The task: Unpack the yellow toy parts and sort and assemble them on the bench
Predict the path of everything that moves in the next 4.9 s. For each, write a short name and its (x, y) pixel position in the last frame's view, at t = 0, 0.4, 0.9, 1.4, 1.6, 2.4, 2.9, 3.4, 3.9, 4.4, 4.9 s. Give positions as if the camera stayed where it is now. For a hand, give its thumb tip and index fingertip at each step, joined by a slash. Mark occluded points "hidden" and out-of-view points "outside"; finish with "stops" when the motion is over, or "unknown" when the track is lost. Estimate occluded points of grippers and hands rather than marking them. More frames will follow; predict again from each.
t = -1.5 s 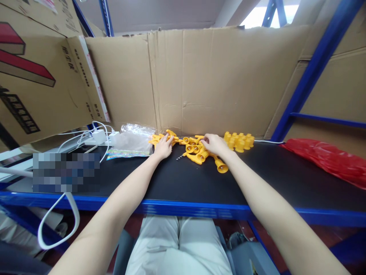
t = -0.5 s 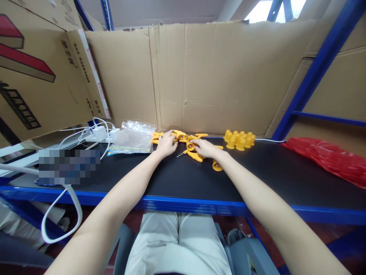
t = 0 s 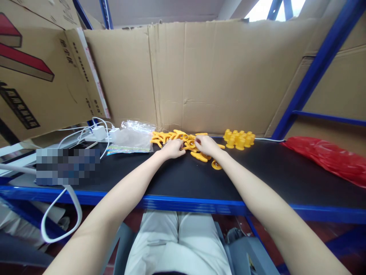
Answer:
yellow T-handle corkscrew: (186, 148) (175, 143) (181, 149) (178, 150) (179, 148) stops
yellow T-handle corkscrew: hidden (184, 138) (185, 139) (188, 139) (187, 139) (182, 135) (179, 137) (176, 132) (176, 134) stops
yellow bell-shaped corkscrew cover: hidden (193, 140) (194, 138) (198, 133) (198, 133) (196, 131) (193, 135) (192, 131) (191, 137) (195, 137) (197, 136)
left hand: (183, 150)/(181, 150) (173, 137)/(171, 138) (169, 139)/(168, 138) (179, 149)/(179, 150) (179, 152)/(181, 153) (182, 136)/(179, 128) (179, 139)/(180, 137) (177, 134)/(176, 131) (176, 136)/(176, 131) stops
right hand: (196, 142)/(195, 144) (198, 140)/(197, 141) (198, 136)/(197, 138) (202, 130)/(204, 132) (202, 129)/(204, 132) (199, 125)/(201, 130) (197, 128)/(197, 133) (197, 125)/(199, 135) (192, 132)/(195, 139) (193, 140)/(194, 136) (198, 139)/(197, 135)

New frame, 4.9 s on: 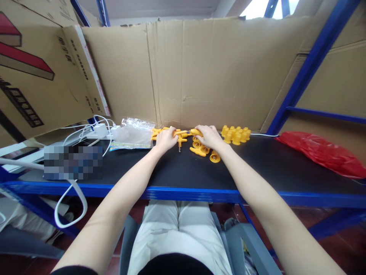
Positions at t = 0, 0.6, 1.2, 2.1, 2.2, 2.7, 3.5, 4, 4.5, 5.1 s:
yellow T-handle corkscrew: (177, 132) (166, 125) (168, 125) (169, 126) (170, 127) hidden hidden hidden hidden hidden
yellow bell-shaped corkscrew cover: (196, 132) (228, 140) (232, 143) (229, 143) (229, 143) (230, 143) hidden hidden hidden hidden
yellow T-handle corkscrew: hidden (197, 132) (197, 132) (197, 132) (197, 132) (197, 132) (197, 132) (187, 129) (171, 121) (174, 125)
yellow bell-shaped corkscrew cover: hidden (195, 138) (195, 138) (195, 138) (195, 138) (195, 138) (195, 138) (188, 119) (195, 122) (191, 127)
left hand: (176, 135)/(175, 131) (168, 128)/(170, 126) (169, 133)/(171, 125) (170, 132)/(171, 128) (170, 132)/(171, 129) (183, 134)/(181, 133) (186, 138)/(186, 135) (187, 122)/(189, 115) (192, 126)/(198, 119) (174, 128)/(175, 123)
right hand: (196, 135)/(195, 132) (226, 137)/(231, 134) (225, 136)/(230, 131) (223, 136)/(229, 136) (223, 136)/(229, 136) (223, 136)/(229, 134) (219, 137)/(222, 139) (208, 133)/(209, 135) (193, 125)/(194, 123) (193, 133)/(193, 125)

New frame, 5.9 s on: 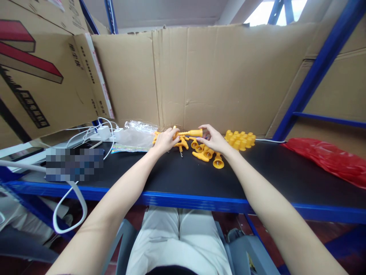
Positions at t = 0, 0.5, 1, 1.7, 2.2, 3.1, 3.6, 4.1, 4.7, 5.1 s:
yellow T-handle corkscrew: (179, 133) (179, 133) (164, 129) (168, 132) (168, 133) (168, 133) (168, 133) hidden hidden hidden
yellow bell-shaped corkscrew cover: (196, 133) (201, 131) (202, 133) (226, 125) (262, 134) (237, 137) hidden hidden hidden hidden
yellow T-handle corkscrew: hidden hidden hidden (195, 139) (195, 139) (195, 139) (195, 139) (195, 139) (193, 138) (189, 123)
yellow bell-shaped corkscrew cover: hidden hidden hidden (194, 145) (194, 145) (194, 145) (194, 145) (195, 145) (196, 142) (199, 131)
left hand: (179, 137)/(179, 132) (177, 137)/(177, 132) (164, 135)/(168, 131) (170, 139)/(171, 134) (171, 139)/(171, 134) (170, 137)/(170, 138) (173, 138)/(171, 135) (174, 138)/(172, 134) (176, 140)/(175, 134) (185, 140)/(189, 129)
right hand: (198, 138)/(198, 130) (204, 136)/(203, 130) (205, 138)/(204, 133) (224, 129)/(228, 129) (256, 137)/(264, 136) (236, 134)/(237, 134) (200, 144)/(194, 142) (196, 146)/(193, 143) (201, 140)/(198, 140) (202, 131)/(205, 131)

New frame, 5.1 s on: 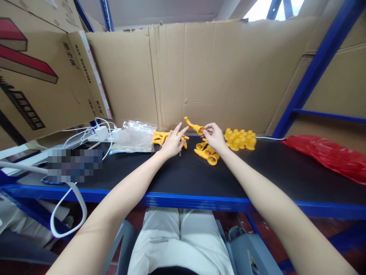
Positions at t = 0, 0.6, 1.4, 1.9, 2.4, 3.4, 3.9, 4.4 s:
yellow T-handle corkscrew: (188, 122) (179, 133) (179, 135) (181, 138) (182, 138) (183, 138) (183, 138) (169, 131)
yellow bell-shaped corkscrew cover: (198, 130) (194, 134) (194, 136) (195, 137) (193, 139) (194, 139) (194, 138) (210, 129)
left hand: (185, 139)/(188, 128) (178, 137)/(179, 130) (178, 139)/(179, 132) (180, 142)/(181, 138) (180, 141)/(182, 136) (181, 142)/(184, 136) (180, 141)/(181, 135) (170, 136)/(173, 132)
right hand: (201, 130)/(204, 130) (199, 126)/(200, 134) (199, 138)/(197, 133) (202, 139)/(194, 133) (194, 141)/(190, 139) (198, 140)/(194, 141) (194, 140)/(192, 138) (209, 132)/(208, 129)

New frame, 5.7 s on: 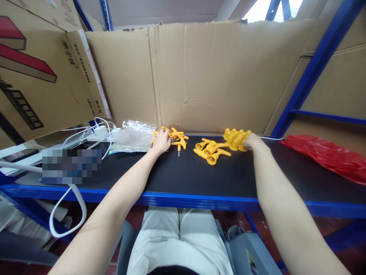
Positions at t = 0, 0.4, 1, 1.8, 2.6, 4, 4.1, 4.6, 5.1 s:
yellow T-handle corkscrew: (206, 141) (206, 141) (200, 141) (192, 140) (180, 133) (183, 137) stops
yellow bell-shaped corkscrew cover: (200, 146) (200, 146) (198, 146) (200, 141) (194, 134) (195, 137) stops
left hand: (170, 138)/(171, 132) (174, 139)/(175, 140) (175, 138)/(174, 140) (174, 140)/(176, 137) (180, 136)/(181, 131) (182, 140)/(185, 133) stops

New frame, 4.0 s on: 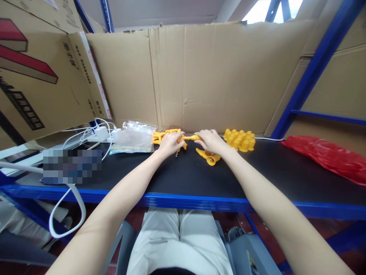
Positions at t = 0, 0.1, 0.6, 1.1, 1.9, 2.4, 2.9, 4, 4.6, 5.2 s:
yellow T-handle corkscrew: (184, 137) (184, 138) (184, 139) (184, 139) (184, 138) (182, 136) (165, 129) (156, 138) stops
yellow bell-shaped corkscrew cover: (195, 137) (195, 138) (195, 139) (196, 139) (195, 139) (202, 136) (201, 138) (224, 135) (224, 139) (224, 141)
left hand: (182, 140)/(185, 134) (182, 141)/(184, 134) (182, 142)/(185, 134) (182, 142)/(185, 134) (182, 142)/(184, 134) (177, 139)/(178, 133) (174, 138)/(171, 130) (175, 140)/(171, 135) stops
right hand: (197, 140)/(195, 137) (196, 141)/(195, 137) (195, 142)/(194, 137) (196, 141)/(195, 138) (195, 141)/(194, 138) (201, 139)/(200, 136) (199, 141)/(199, 138) (223, 133)/(224, 129) (225, 138)/(222, 135) (223, 136)/(222, 137)

